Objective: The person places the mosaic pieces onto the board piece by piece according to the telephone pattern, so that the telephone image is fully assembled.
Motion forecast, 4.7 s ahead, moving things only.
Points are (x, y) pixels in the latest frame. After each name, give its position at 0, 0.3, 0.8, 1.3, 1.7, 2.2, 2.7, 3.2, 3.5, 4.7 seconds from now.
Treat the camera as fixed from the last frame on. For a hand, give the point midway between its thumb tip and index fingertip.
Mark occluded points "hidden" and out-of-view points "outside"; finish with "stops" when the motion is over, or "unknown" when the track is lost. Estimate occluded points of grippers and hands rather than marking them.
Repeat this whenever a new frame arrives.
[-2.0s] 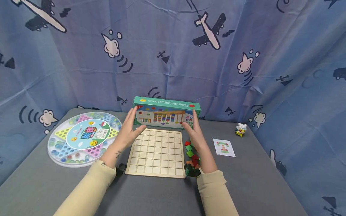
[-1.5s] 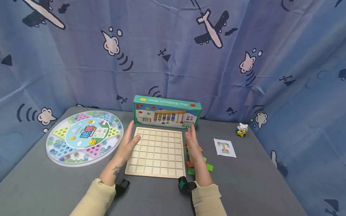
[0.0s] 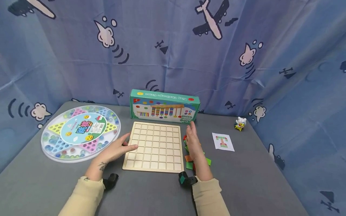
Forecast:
bright green square tile: (209, 161) (209, 161) (209, 161) (209, 161) (209, 161) (208, 161) (207, 159) (194, 139) (186, 134) (169, 139)
left hand: (140, 139) (139, 143) (140, 150) (135, 155) stops
right hand: (196, 123) (197, 124) (201, 123) (210, 130) (212, 147) (214, 162) (213, 161) (200, 141) (191, 135) (176, 138)

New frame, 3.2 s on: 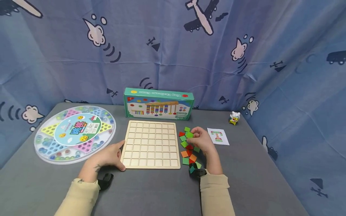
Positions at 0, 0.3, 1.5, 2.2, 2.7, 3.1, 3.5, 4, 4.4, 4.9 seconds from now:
bright green square tile: (189, 135) (181, 131) (165, 136) stops
red quarter-circle tile: (189, 147) (189, 147) (189, 147) (189, 147) (189, 147) (189, 147) (189, 147) (179, 123) (169, 120) (167, 130)
right hand: (195, 137) (186, 131) (171, 135) (182, 131) (196, 140) (196, 146) (197, 148) (185, 122) (176, 118) (172, 127)

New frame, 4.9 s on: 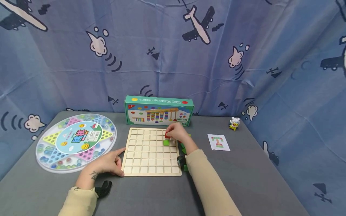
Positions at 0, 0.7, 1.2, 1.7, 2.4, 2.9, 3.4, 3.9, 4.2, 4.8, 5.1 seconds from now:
pale green square tile: (197, 155) (197, 155) (197, 155) (197, 155) (198, 155) (196, 151) (174, 133) (160, 134) (159, 135) stops
right hand: (172, 133) (170, 136) (181, 128) (199, 144) (204, 154) (202, 153) (180, 134) (166, 134) (165, 135) (165, 136) (172, 129)

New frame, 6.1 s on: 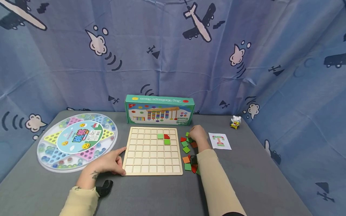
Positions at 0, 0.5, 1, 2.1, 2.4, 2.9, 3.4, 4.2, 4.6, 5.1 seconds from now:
bright green square tile: (188, 134) (189, 134) (180, 122) (154, 130) (155, 135) stops
right hand: (196, 135) (197, 134) (186, 122) (160, 130) (161, 134) (159, 133) (179, 130) (205, 163) (206, 169) (204, 168)

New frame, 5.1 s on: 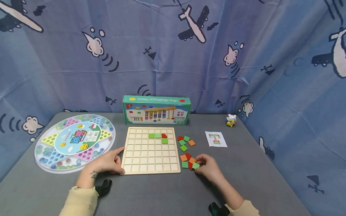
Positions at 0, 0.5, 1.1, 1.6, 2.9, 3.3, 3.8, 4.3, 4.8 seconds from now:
pale green square tile: (196, 166) (175, 147) (145, 131) (143, 132) (145, 136) stops
right hand: (201, 165) (181, 147) (150, 130) (150, 130) (152, 125) (173, 122) (193, 135) (193, 153) (193, 155)

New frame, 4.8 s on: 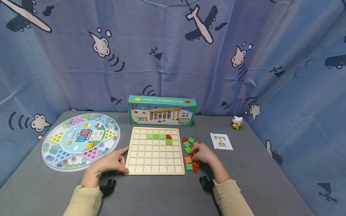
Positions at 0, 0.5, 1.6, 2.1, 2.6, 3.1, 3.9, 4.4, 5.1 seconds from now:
red quarter-circle tile: (192, 157) (192, 157) (159, 127) (144, 133) (142, 136) stops
right hand: (197, 157) (198, 157) (165, 127) (151, 131) (150, 134) (150, 134) (169, 125) (187, 131) (196, 143)

